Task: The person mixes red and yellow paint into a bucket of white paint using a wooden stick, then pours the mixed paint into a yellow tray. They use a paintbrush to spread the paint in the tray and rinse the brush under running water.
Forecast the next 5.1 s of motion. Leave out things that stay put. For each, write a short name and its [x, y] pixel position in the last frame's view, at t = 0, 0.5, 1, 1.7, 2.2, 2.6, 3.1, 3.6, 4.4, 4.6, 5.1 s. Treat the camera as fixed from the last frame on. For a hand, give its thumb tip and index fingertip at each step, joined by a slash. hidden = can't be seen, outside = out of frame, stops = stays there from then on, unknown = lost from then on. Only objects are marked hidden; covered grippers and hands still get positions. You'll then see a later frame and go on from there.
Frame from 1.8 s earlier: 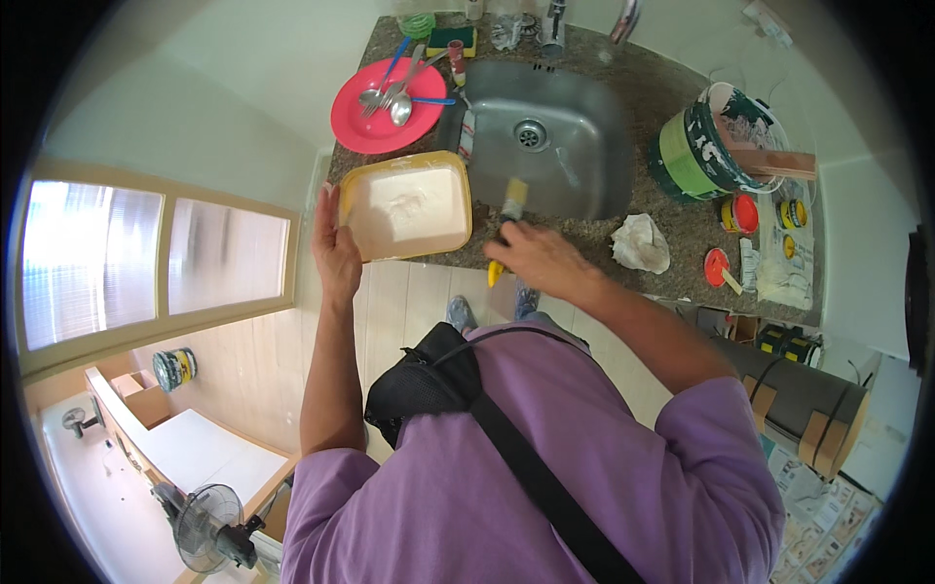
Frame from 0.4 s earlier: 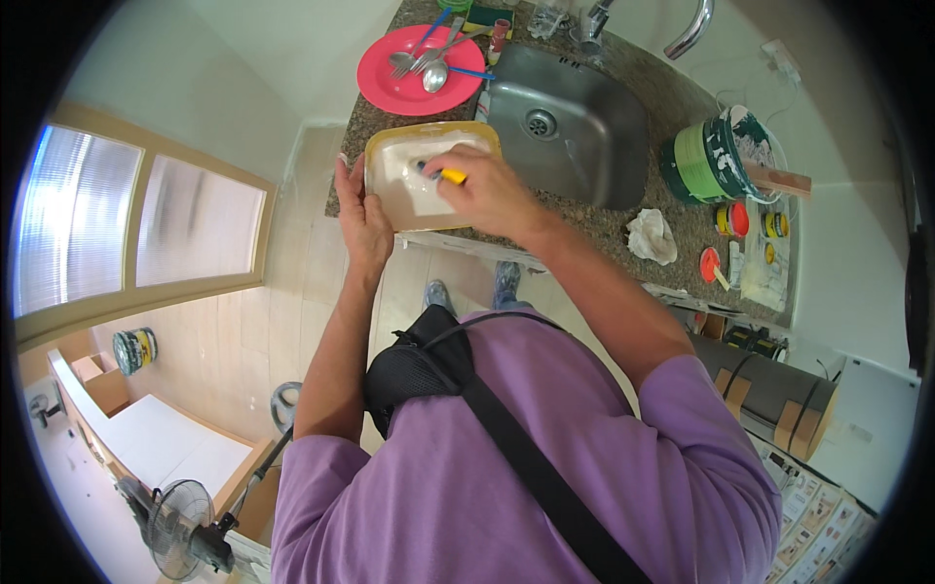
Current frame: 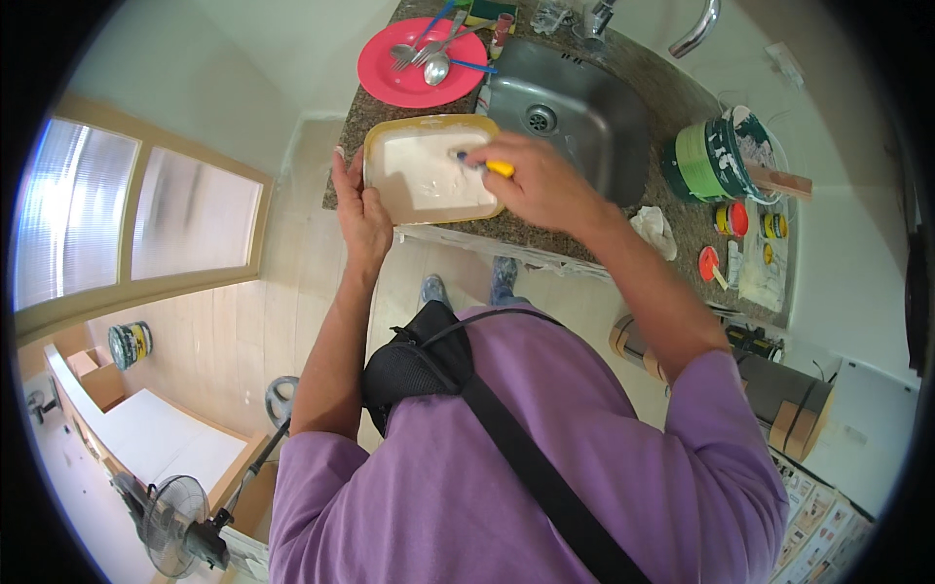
yellow-handled paintbrush: [479, 162] [454, 176] [485, 147] [490, 146] [446, 136] [437, 178] [460, 186] [495, 153] [474, 185] [489, 156] [435, 210]
right hand: [491, 175]/[476, 161] [447, 176]/[451, 173] [492, 154]/[484, 146] [498, 152]/[484, 142] [452, 136]/[447, 133] [444, 179]/[433, 173] [462, 188]/[455, 181] [492, 160]/[487, 153] [482, 191]/[470, 177] [495, 168]/[486, 153] [442, 223]/[437, 210]

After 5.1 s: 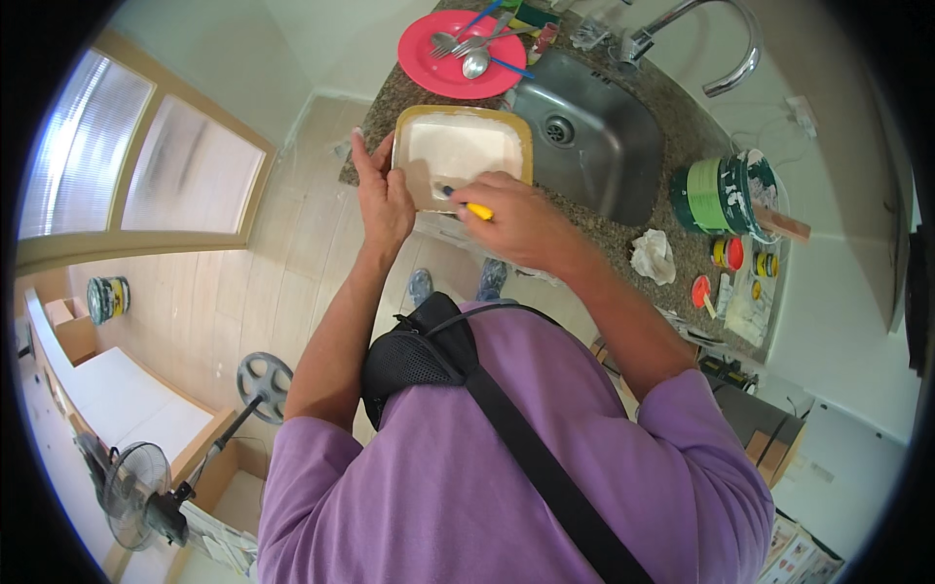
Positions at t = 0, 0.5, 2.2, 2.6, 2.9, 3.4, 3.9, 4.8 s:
yellow-handled paintbrush: [460, 200] [450, 198] [494, 130] [464, 164] [523, 141] [472, 127] [477, 163] [495, 190]
right hand: [466, 214]/[461, 201] [452, 213]/[450, 197] [493, 131]/[492, 126] [464, 162]/[464, 160] [520, 138]/[520, 137] [470, 124]/[469, 123] [471, 166]/[471, 158] [513, 218]/[506, 186]

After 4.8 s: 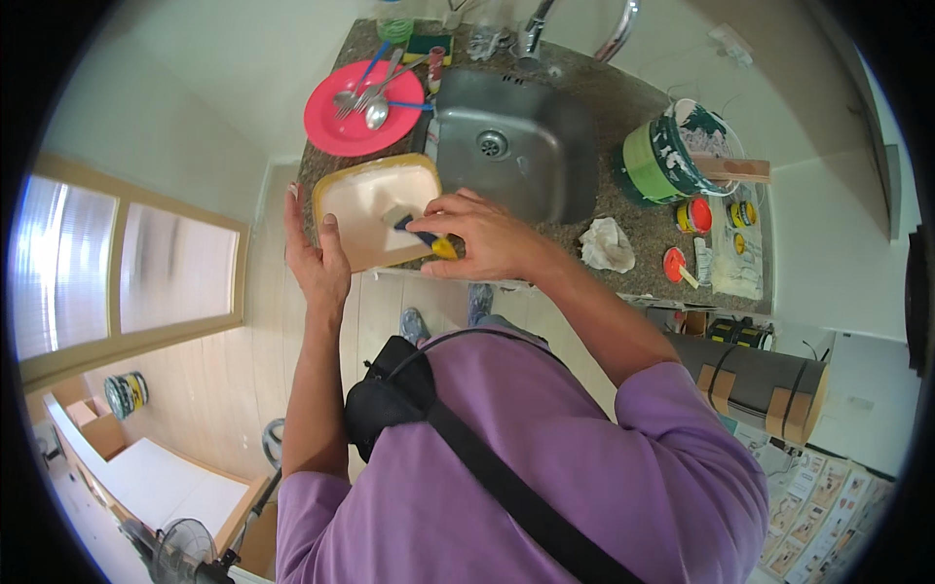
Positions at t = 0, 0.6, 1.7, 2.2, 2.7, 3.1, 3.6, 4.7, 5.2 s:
yellow paint tray: [377, 212] [448, 180] stops
yellow-handled paintbrush: [418, 232] [453, 213] stops
chrome faucet handle: [532, 32] [519, 35] [514, 42] [511, 41] [511, 35] [518, 36] [512, 40] [516, 37] [521, 35]
left hand: [325, 217]/[294, 187] [524, 129]/[519, 127] [542, 112]/[527, 110] [534, 105]/[523, 106] [541, 91]/[530, 93] [544, 93]/[530, 92] [540, 89]/[525, 89] [545, 99]/[536, 110] [541, 102]/[524, 98]
right hand: [434, 257]/[421, 228] [510, 32]/[500, 32] [499, 37]/[494, 36] [498, 33]/[496, 33] [499, 33]/[496, 34] [506, 28]/[498, 30] [501, 32]/[491, 34] [506, 27]/[495, 30] [510, 22]/[503, 30]

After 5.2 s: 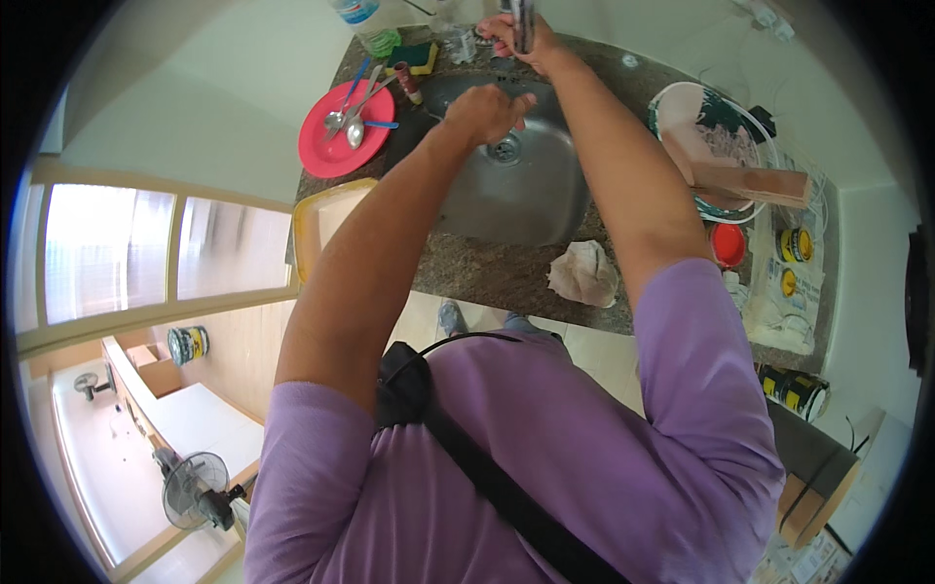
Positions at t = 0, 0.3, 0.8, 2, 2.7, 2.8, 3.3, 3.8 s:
yellow paint tray: [330, 226] [330, 226] [323, 244] [302, 267] [312, 278] [314, 279] [319, 283] [313, 289]
yellow-handled paintbrush: hidden [375, 262] [366, 240] [365, 228] [336, 236] [331, 259] [366, 215] [386, 242]
left hand: [523, 104]/[513, 100] [433, 148]/[426, 109] [305, 244]/[310, 249] [324, 281]/[339, 270] [323, 286]/[337, 266] [321, 288]/[338, 269] [321, 293]/[342, 272] [325, 295]/[341, 272]
right hand: [485, 18]/[483, 28] [459, 120]/[467, 105] [353, 267]/[354, 242] [330, 254]/[344, 240] [306, 257]/[317, 246] [305, 282]/[317, 272] [340, 243]/[350, 229] [349, 261]/[369, 252]

